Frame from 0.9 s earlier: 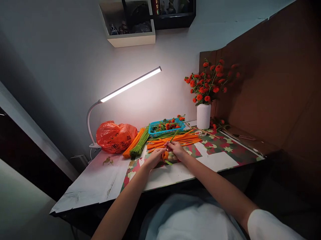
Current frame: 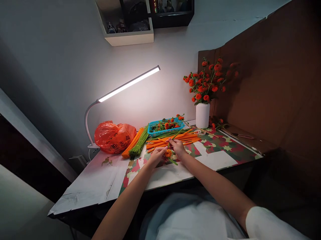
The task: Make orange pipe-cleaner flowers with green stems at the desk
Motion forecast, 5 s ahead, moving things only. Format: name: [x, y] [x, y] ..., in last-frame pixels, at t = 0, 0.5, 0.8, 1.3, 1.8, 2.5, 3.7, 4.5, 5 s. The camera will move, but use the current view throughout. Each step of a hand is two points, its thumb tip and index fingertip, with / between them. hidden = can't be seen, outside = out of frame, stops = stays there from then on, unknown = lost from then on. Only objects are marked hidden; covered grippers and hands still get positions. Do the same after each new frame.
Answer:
orange pipe-cleaner flower with green stem: [168, 153] [167, 148] [168, 149] [170, 150] [170, 150] [164, 148] [171, 144] [166, 150] [166, 151]
left hand: [169, 147]/[169, 154] [168, 148]/[167, 148] [172, 155]/[168, 146] [174, 155]/[170, 150] [173, 154]/[168, 150] [169, 150]/[166, 146] [171, 151]/[172, 156] [168, 148]/[168, 151] [168, 148]/[169, 151]

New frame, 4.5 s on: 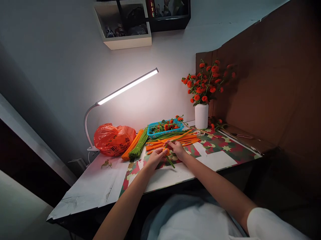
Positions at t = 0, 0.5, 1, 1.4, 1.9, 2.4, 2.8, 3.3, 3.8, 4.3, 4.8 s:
orange pipe-cleaner flower with green stem: [166, 151] [166, 152] [166, 152] [167, 151] [165, 148] [164, 147] [163, 148] [163, 148] [164, 148] [164, 148] [160, 145]
left hand: [168, 150]/[168, 152] [168, 149]/[169, 152] [168, 149]/[169, 152] [168, 149]/[169, 154] [168, 150]/[167, 150] [166, 148]/[166, 146] [168, 151]/[165, 146] [168, 151]/[167, 148] [167, 151]/[166, 147] [167, 150]/[167, 151] [158, 143]/[158, 142]

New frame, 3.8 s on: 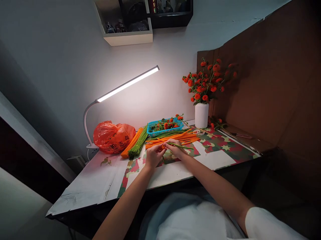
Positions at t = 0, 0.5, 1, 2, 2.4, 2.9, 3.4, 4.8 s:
left hand: [167, 149]/[166, 145] [166, 149]/[166, 149] [157, 142]/[158, 141] [160, 143]/[160, 140] [159, 142]/[160, 142] [159, 142]/[160, 142] [162, 145]/[162, 144] [160, 143]/[161, 143]

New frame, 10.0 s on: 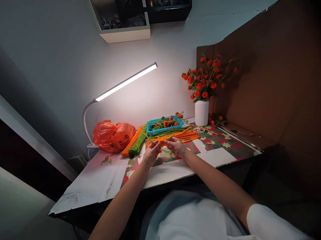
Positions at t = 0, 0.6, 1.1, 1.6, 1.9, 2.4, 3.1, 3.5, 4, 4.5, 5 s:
orange pipe-cleaner flower with green stem: [162, 142] [161, 142] [163, 144] [160, 148] [160, 148] [159, 149] [159, 151] [160, 150] stops
right hand: [165, 142]/[167, 141] [163, 143]/[166, 143] [162, 146]/[164, 144] [165, 140]/[166, 136] [161, 145]/[161, 145] [160, 148]/[158, 148] [162, 150]/[157, 149] [161, 149]/[161, 148] [160, 149]/[161, 149] [161, 150]/[166, 157] [162, 150]/[165, 155]

